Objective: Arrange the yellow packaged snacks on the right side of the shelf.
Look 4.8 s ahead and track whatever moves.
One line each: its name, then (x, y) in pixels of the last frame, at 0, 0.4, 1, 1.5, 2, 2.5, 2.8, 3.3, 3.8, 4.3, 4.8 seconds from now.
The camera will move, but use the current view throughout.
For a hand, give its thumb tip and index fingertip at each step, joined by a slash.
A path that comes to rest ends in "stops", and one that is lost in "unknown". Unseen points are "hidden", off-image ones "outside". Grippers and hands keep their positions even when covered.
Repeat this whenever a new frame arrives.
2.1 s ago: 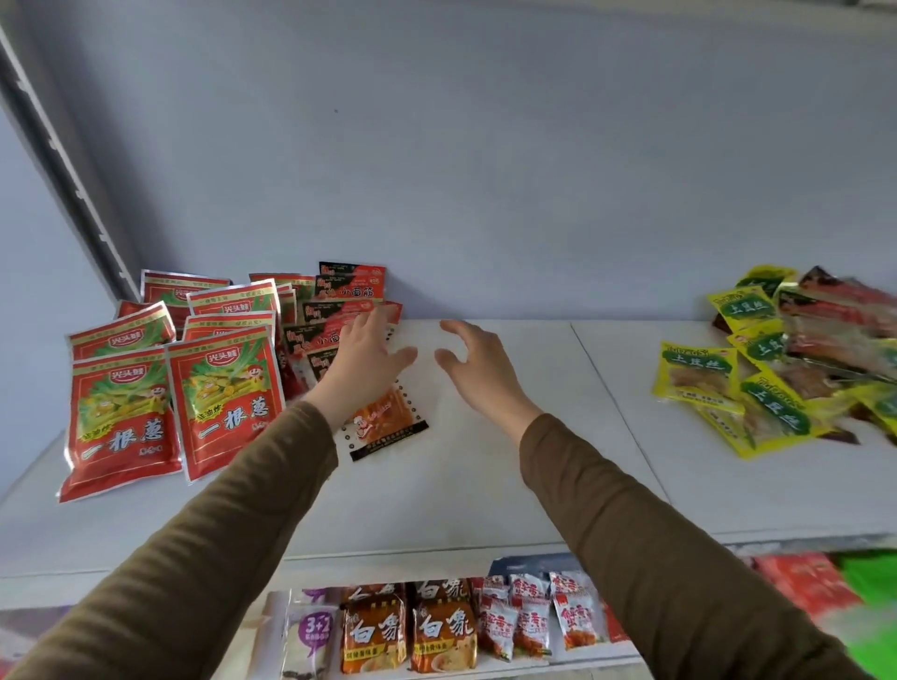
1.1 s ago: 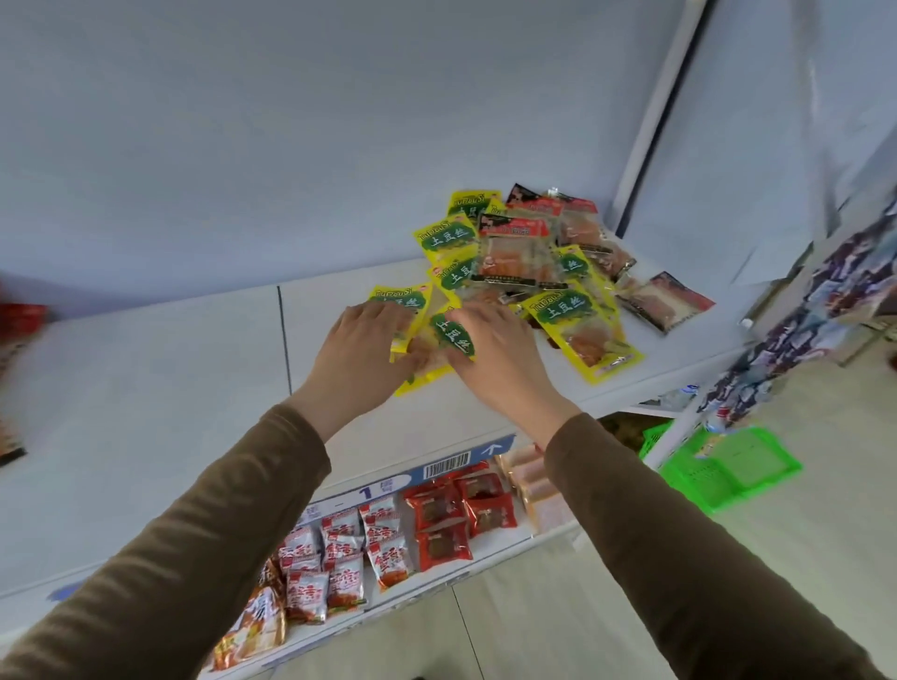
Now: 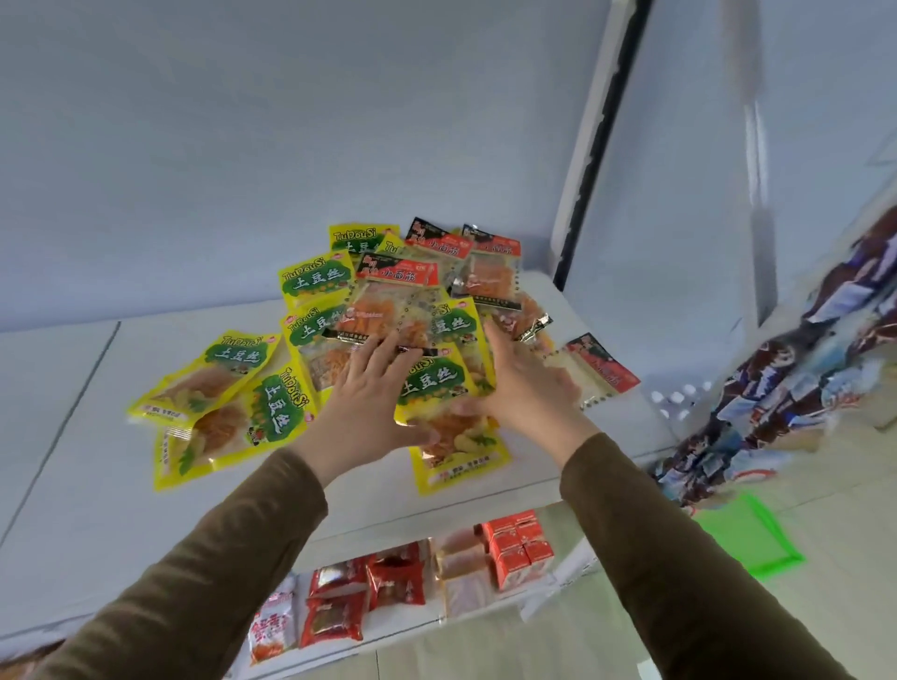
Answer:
yellow shredded potato snack packets: (448, 418) (447, 393) (461, 308) (362, 302) (140, 329) (180, 389) (172, 415) (183, 392) (230, 393) (278, 383) (286, 388)
yellow shredded potato snack packet: (235, 425) (235, 425) (235, 425) (235, 425) (229, 425) (253, 412) (252, 392) (269, 344) (290, 337) (333, 340) (337, 345)
yellow shredded potato snack packet: (206, 379) (206, 379) (206, 379) (206, 379) (206, 379) (196, 320) (151, 329) (145, 297) (165, 318) (221, 307) (227, 319)
yellow shredded potato snack packet: hidden hidden hidden hidden (399, 335) (399, 335) (399, 335) (399, 335) (399, 335) (403, 334) (413, 304)
left hand: (437, 430)/(415, 344) (436, 404)/(399, 328) (391, 374)/(360, 320) (392, 327)/(363, 295) (151, 358)/(169, 353) (190, 406)/(205, 395) (179, 434)/(199, 419) (189, 396)/(198, 364) (253, 393)/(272, 383) (298, 385)/(313, 377) (306, 387)/(319, 379)
right hand: (448, 407)/(487, 315) (441, 377)/(467, 288) (471, 294)/(489, 253) (379, 294)/(398, 246) (253, 418)/(263, 407) (231, 433)/(230, 436) (203, 426)/(222, 423) (196, 394)/(214, 363) (310, 347)/(336, 327) (441, 375)/(422, 324) (447, 311)/(437, 302)

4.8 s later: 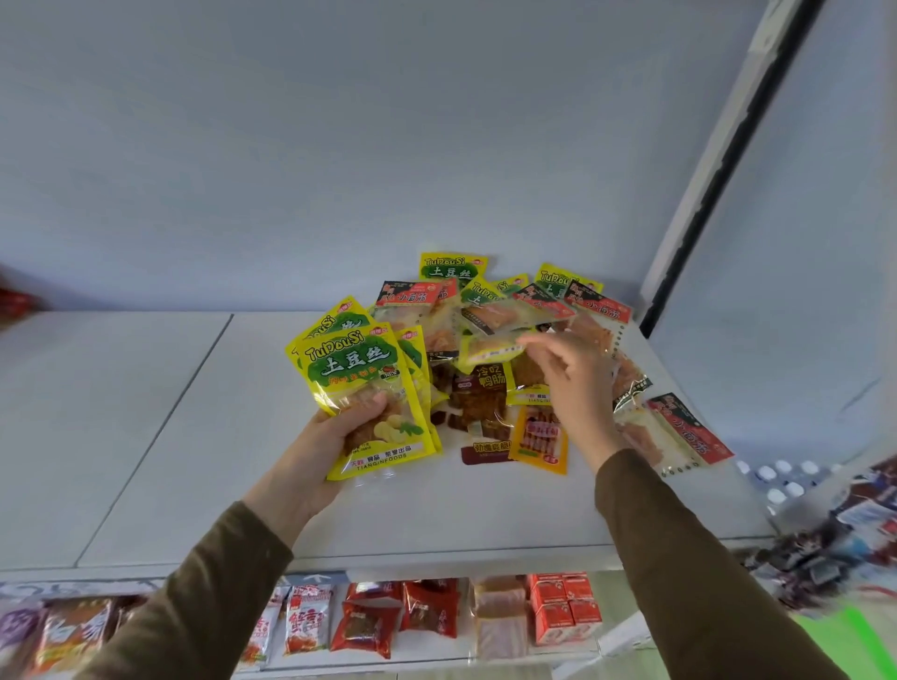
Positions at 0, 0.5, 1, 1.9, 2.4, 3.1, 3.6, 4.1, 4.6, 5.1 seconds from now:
yellow shredded potato snack packets: (369, 401) (399, 402) (386, 407) (400, 408) (403, 398) (285, 394) (75, 403) (19, 330) outside outside
yellow shredded potato snack packet: (498, 336) (439, 320) (393, 390) (409, 396) (394, 392) hidden hidden hidden hidden hidden
yellow shredded potato snack packet: (528, 379) (528, 379) (528, 379) (522, 341) (432, 362) (290, 379) (49, 398) outside outside outside
left hand: (386, 402)/(397, 396) (382, 365)/(430, 400) (397, 393)/(414, 394) (411, 399)/(421, 399) (397, 359)/(441, 374) (277, 419)/(302, 400) (40, 416)/(67, 401) outside outside outside
right hand: (530, 348)/(520, 337) (494, 332)/(478, 324) (482, 381)/(450, 383) (531, 341)/(522, 336) (468, 378)/(421, 362) (303, 386)/(324, 348) (61, 385)/(92, 373) outside/(52, 303) outside/(35, 303) outside/(25, 317)

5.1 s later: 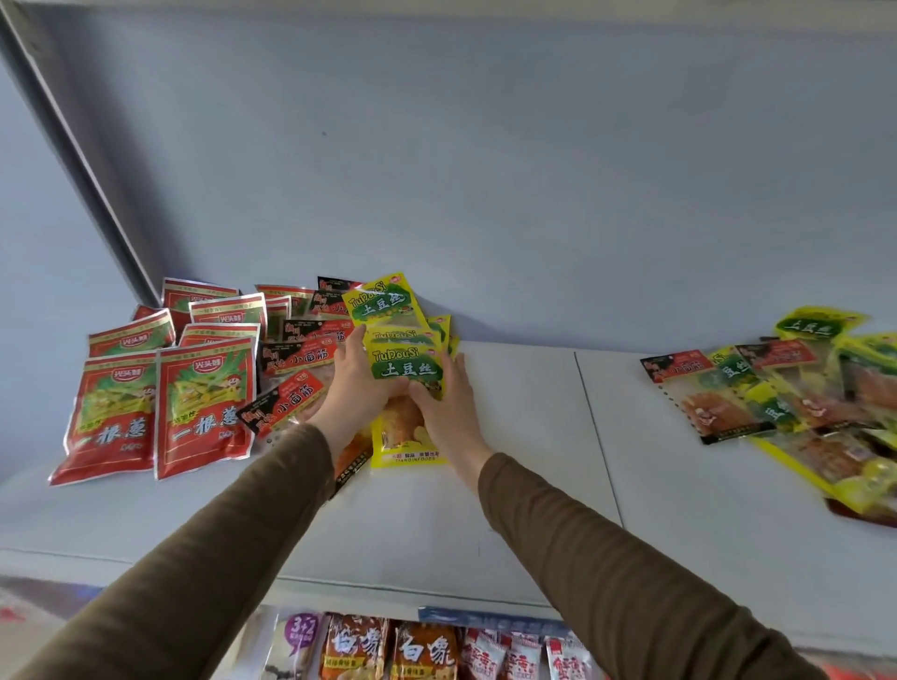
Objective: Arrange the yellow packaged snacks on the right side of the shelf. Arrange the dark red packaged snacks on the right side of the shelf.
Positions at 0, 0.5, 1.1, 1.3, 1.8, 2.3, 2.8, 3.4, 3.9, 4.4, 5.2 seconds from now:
yellow shredded potato snack packet: (406, 407) (413, 424) (401, 422) stops
left hand: (411, 378)/(360, 325) (421, 380)/(414, 337) (635, 445)/(635, 399) (749, 476)/(741, 423) outside outside outside outside outside outside outside
right hand: (411, 381)/(440, 347) (456, 396)/(475, 359) (688, 450)/(693, 417) (802, 480)/(800, 440) outside outside outside outside outside outside outside

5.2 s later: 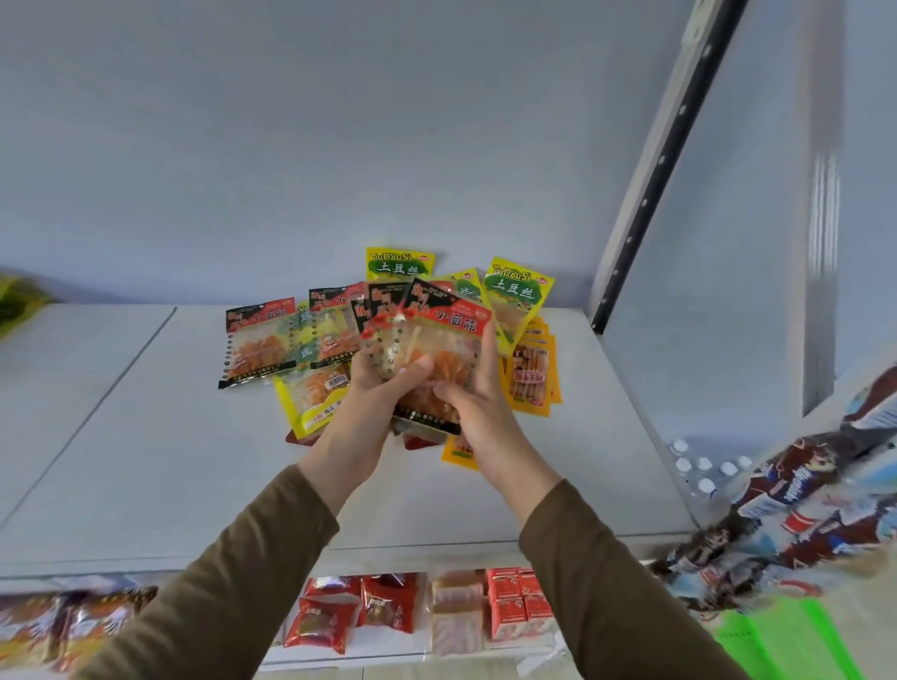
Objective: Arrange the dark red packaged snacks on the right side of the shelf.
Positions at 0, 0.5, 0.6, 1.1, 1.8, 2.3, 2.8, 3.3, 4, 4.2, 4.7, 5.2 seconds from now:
red-topped clear snack packets: (392, 351) (312, 359) (301, 359) (307, 358) (365, 385) (246, 366) (132, 352) (96, 355) (88, 354) (92, 352) (131, 328) (142, 332)
red-topped clear snack packet: (439, 353) (335, 354) (323, 352) (327, 353) hidden hidden hidden hidden hidden hidden hidden hidden
red-topped clear snack packet: hidden (463, 337) (459, 347) (462, 277) (401, 380) (266, 363) (168, 350) (136, 351) (122, 353) (123, 349) hidden hidden
red-topped clear snack packet: (335, 322) (335, 322) (335, 322) (335, 322) (335, 322) (354, 324) (344, 318) (271, 305) (268, 335) (269, 321) (197, 318) (166, 336)
red-topped clear snack packet: (259, 342) (259, 342) (259, 342) (259, 342) (259, 342) (259, 342) (259, 342) (259, 342) (227, 338) (223, 313) (132, 314) hidden
left hand: (433, 360)/(404, 348) (343, 375)/(314, 351) (330, 371)/(297, 346) (324, 373)/(300, 358) (382, 373)/(391, 380) (258, 383)/(252, 358) (132, 366)/(148, 342) (83, 366)/(107, 347) (77, 367)/(90, 349) (83, 363)/(88, 344) (52, 302)/(138, 316) (131, 358)/(114, 330)
right hand: (433, 379)/(490, 311) (438, 334)/(476, 302) (462, 337)/(502, 298) (512, 259)/(503, 236) (403, 327)/(387, 316) (356, 297)/(370, 291) (318, 344)/(379, 265) (242, 300)/(258, 308) (240, 336)/(279, 307) (247, 315)/(267, 287) (154, 310)/(202, 279) (129, 307)/(200, 310)

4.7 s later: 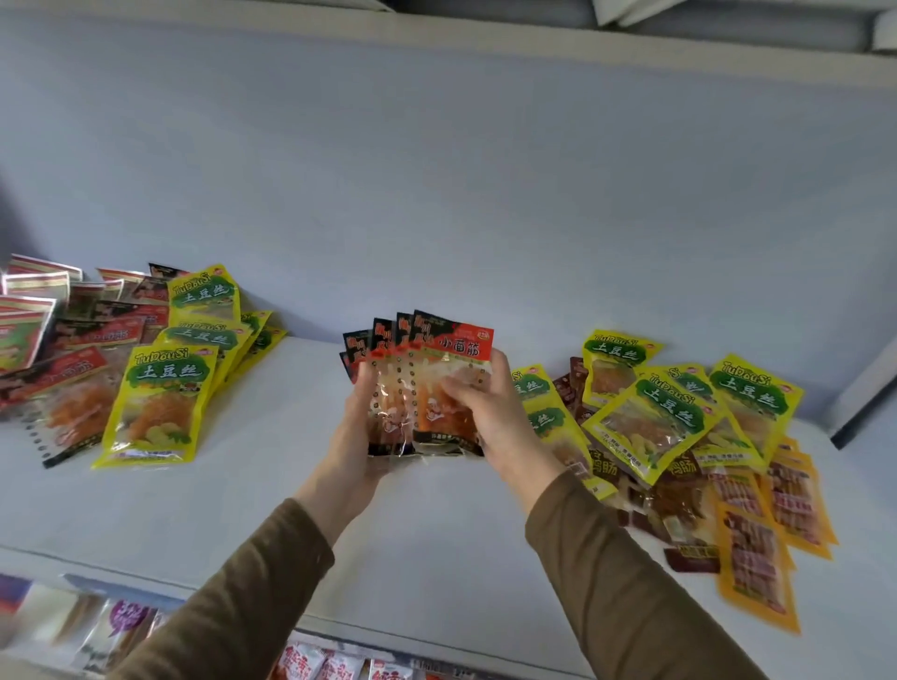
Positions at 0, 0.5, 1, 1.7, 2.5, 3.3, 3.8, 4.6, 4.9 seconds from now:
red-topped clear snack packets: (406, 387) (397, 388) (307, 367) (290, 374) (268, 378) stops
red-topped clear snack packet: (451, 383) (408, 391) (300, 378) (270, 384) (243, 401) stops
yellow shredded potato snack packets: (556, 432) (556, 432) (556, 432) (556, 432) (556, 432) (535, 445) (536, 438) (591, 399) (597, 410)
left hand: (377, 362)/(410, 376) (403, 417)/(378, 382) (283, 374)/(257, 342) (276, 361)/(238, 318) (305, 363)/(294, 306) (533, 456)/(499, 396) (532, 434)/(497, 379) (605, 433)/(583, 388) (617, 439)/(586, 399)
right hand: (437, 376)/(467, 347) (415, 370)/(439, 370) (301, 355)/(321, 353) (288, 368)/(297, 332) (339, 376)/(367, 343) (555, 436)/(574, 394) (555, 423)/(564, 363) (682, 410)/(752, 382) (661, 421)/(747, 372)

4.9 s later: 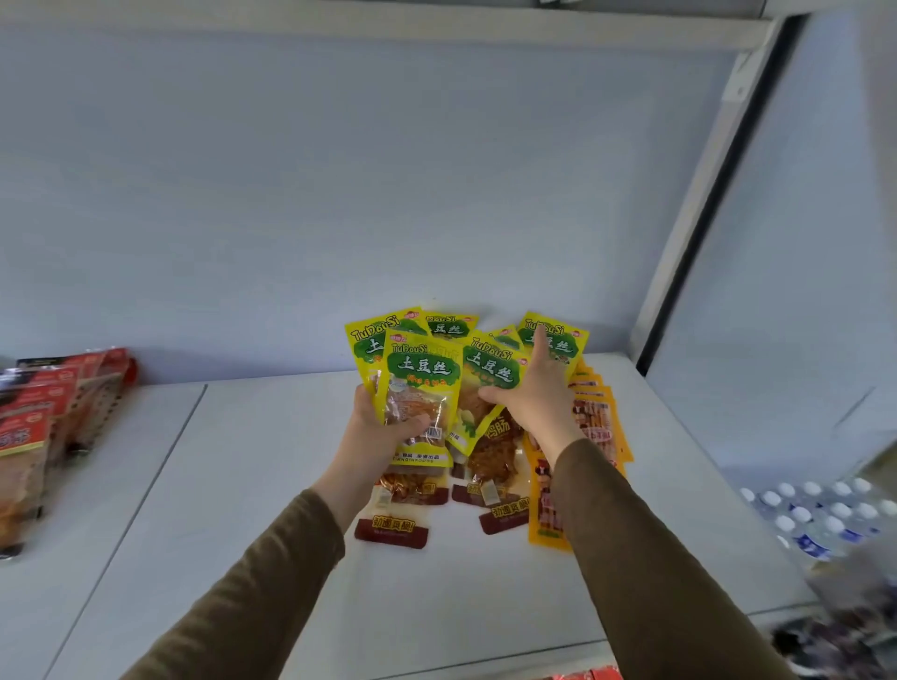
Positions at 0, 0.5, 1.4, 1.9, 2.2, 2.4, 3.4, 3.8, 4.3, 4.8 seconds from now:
yellow shredded potato snack packets: (413, 393) (391, 383) (408, 396) (376, 399) (352, 399) (344, 403) (359, 409) (300, 417) (139, 419) (106, 464)
yellow shredded potato snack packets: (486, 386) (515, 342) (421, 402) (385, 407) (361, 407) (354, 411) hidden hidden hidden hidden
yellow shredded potato snack packet: (555, 345) (555, 345) (555, 345) (532, 349) (487, 325) (451, 352) (384, 381) (311, 398) hidden hidden
yellow shredded potato snack packet: (448, 329) (448, 329) (448, 329) (448, 329) (448, 329) (417, 348) (342, 371) hidden hidden hidden
left hand: (429, 418)/(398, 385) (402, 398)/(382, 380) (434, 407)/(409, 382) (398, 406)/(375, 382) (372, 405)/(354, 383) (366, 407)/(346, 386) (371, 387)/(359, 383) (307, 430)/(292, 411) (145, 425)/(124, 401) (122, 448)/(73, 382)
right hand: (476, 388)/(542, 323) (540, 328)/(536, 328) (457, 366)/(455, 359) (545, 355)/(575, 315) (498, 337)/(500, 321) (466, 353)/(476, 337) (387, 378)/(393, 364) (304, 383)/(337, 382) (154, 404)/(203, 388) (97, 411)/(173, 383)

